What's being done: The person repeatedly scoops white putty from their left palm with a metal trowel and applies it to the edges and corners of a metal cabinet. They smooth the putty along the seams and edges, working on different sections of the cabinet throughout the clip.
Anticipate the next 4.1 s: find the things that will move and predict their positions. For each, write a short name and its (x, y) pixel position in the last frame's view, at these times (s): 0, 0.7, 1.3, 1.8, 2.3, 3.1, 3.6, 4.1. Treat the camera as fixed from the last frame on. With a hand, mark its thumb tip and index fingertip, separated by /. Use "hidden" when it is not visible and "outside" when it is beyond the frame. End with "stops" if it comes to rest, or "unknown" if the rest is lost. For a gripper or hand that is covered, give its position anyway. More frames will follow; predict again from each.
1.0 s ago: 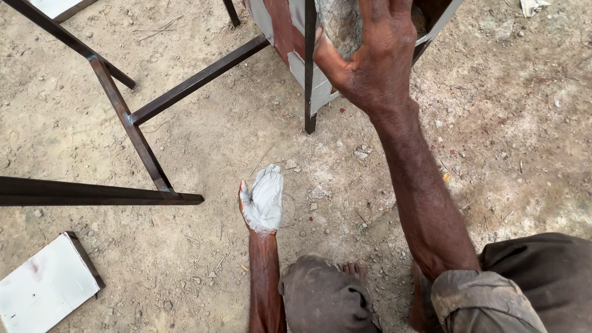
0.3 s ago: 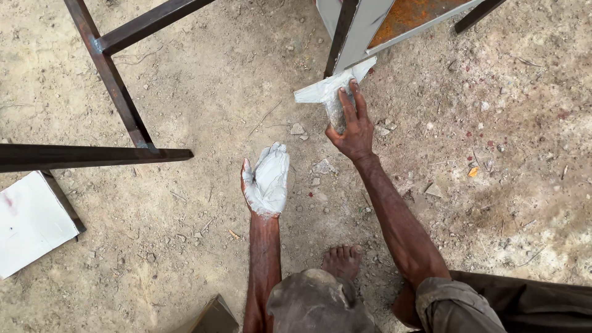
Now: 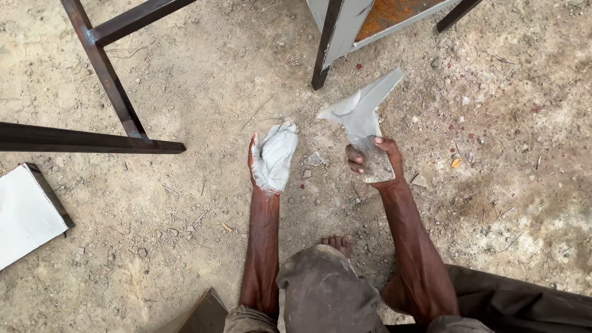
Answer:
metal putty trowel: (363, 122) (335, 144) (416, 115) outside (468, 35) (395, 151) (377, 124) (400, 76)
lump of white putty: (276, 158) (257, 134) (281, 133) (283, 159) (288, 158) (314, 162) (285, 145) (283, 180)
left hand: (254, 137)/(279, 124) (214, 126)/(249, 91) (238, 113)/(284, 86) (251, 140)/(288, 121) (254, 139)/(288, 118) (279, 139)/(322, 122) (242, 135)/(279, 104) (251, 169)/(277, 146)
right hand: (371, 149)/(361, 116) (343, 172)/(341, 135) (407, 140)/(420, 111) (508, 53)/outside (491, 85)/(486, 19) (404, 176)/(380, 153) (392, 159)/(384, 123) (431, 97)/(401, 72)

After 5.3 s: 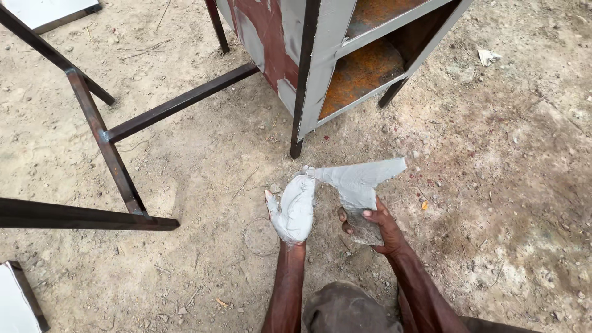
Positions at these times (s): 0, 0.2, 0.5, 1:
metal putty trowel: (358, 192) (311, 209) (385, 127) outside
lump of white putty: (297, 208) (286, 189) (269, 191) (276, 215)
left hand: (264, 191)/(300, 172) (256, 185)/(287, 158) (231, 180)/(263, 152) (243, 202)/(271, 178)
right hand: (356, 213)/(347, 192) (334, 238)/(319, 208) (395, 162)/(389, 125) (492, 39)/outside

